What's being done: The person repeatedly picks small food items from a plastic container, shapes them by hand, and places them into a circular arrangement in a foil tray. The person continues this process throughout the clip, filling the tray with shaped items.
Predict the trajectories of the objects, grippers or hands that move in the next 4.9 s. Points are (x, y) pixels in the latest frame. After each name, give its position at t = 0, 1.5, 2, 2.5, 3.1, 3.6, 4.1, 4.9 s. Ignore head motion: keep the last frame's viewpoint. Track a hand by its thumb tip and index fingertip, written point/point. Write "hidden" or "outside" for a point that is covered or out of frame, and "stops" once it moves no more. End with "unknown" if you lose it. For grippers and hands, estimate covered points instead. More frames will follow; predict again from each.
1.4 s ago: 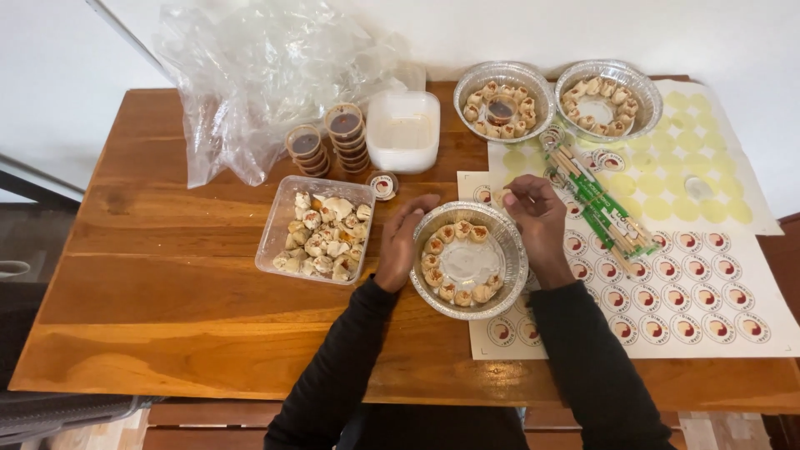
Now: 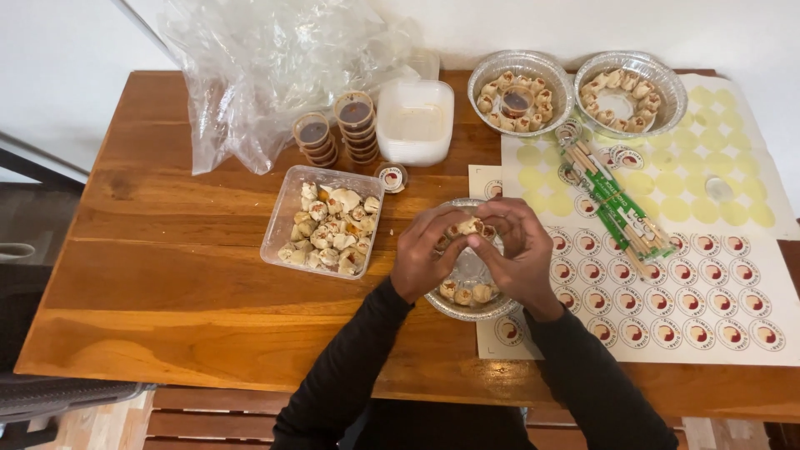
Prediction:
right hand: (467, 238)/(483, 206) (464, 240)/(470, 226) (458, 243)/(465, 223) (472, 231)/(478, 204) (480, 225)/(474, 211) (473, 227)/(469, 214) (480, 226)/(477, 211) (472, 230)/(478, 210)

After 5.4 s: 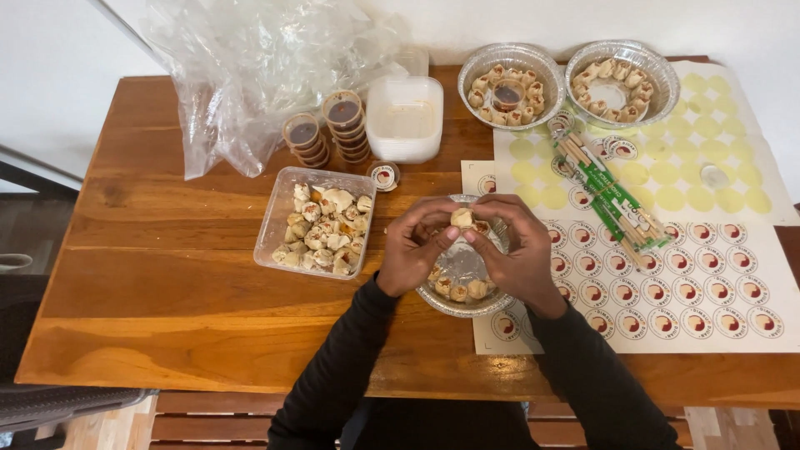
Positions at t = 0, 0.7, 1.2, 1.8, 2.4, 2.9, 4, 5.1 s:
left hand: (459, 227)/(458, 202) (471, 238)/(465, 212) (461, 231)/(458, 210) (470, 233)/(465, 212) (470, 234)/(466, 216) (467, 232)/(463, 216) (470, 232)/(467, 211) (460, 223)/(462, 218)
right hand: (464, 230)/(474, 206) (470, 231)/(469, 211) (462, 242)/(469, 206) (472, 230)/(474, 213) (472, 227)/(473, 213) (474, 226)/(472, 214) (471, 223)/(470, 216) (467, 237)/(470, 223)

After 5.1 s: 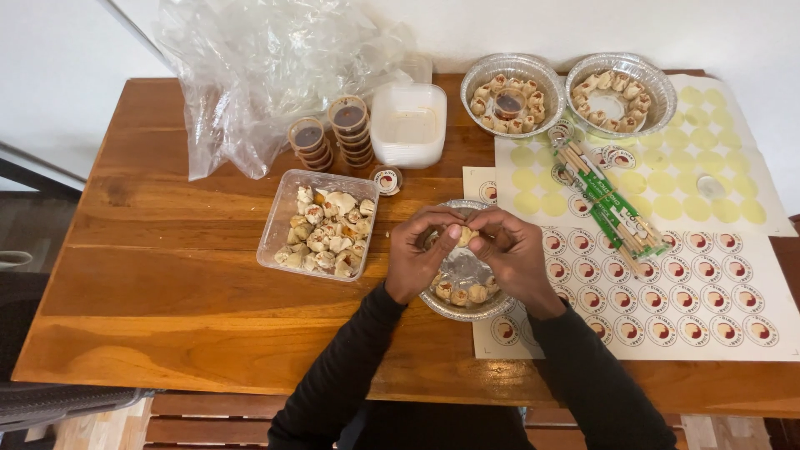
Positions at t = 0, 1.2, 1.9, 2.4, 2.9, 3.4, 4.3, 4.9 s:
small pale dumpling: (465, 235) (472, 222) (464, 222) (470, 228) (431, 285) (430, 284) (430, 288) (432, 291)
left hand: (460, 224)/(462, 220) (464, 227)/(460, 206) (460, 230)/(456, 206) (430, 231)/(448, 213) (467, 263)/(468, 260) (475, 303)/(481, 261) (461, 306)/(472, 285) (481, 300)/(486, 277)
right hand: (468, 239)/(470, 225) (469, 232)/(479, 212) (468, 238)/(471, 207) (475, 232)/(477, 211) (420, 300)/(430, 282) (421, 298)/(431, 279) (421, 311)/(421, 262) (424, 309)/(419, 290)

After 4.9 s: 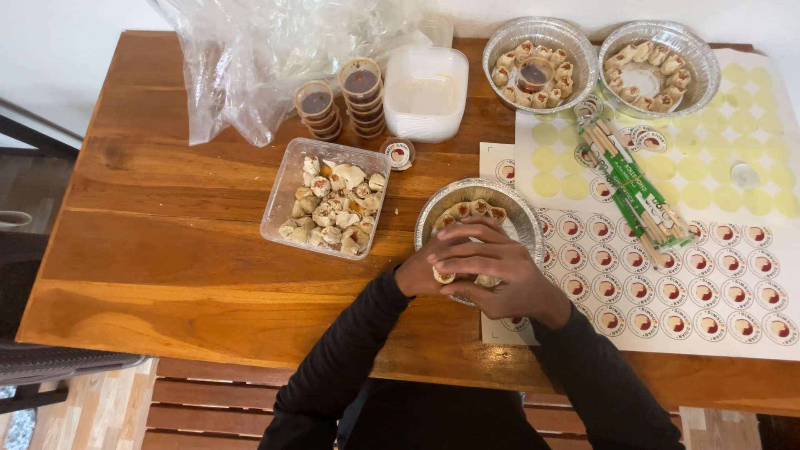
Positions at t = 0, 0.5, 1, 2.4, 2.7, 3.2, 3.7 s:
small pale dumpling: (444, 274) (441, 276) (440, 275) (484, 221) (487, 221) (502, 243) (500, 249)
left hand: (495, 285)/(501, 260) (502, 265)/(507, 233) (488, 274)/(479, 272) (488, 232)/(478, 211) (492, 234)/(480, 211) (466, 203)/(460, 192) (465, 201)/(461, 194)
right hand: (435, 292)/(432, 273) (435, 288)/(434, 274) (435, 285)/(434, 278) (503, 226)/(495, 205) (496, 226)/(492, 204) (505, 251)/(488, 233) (512, 263)/(485, 240)

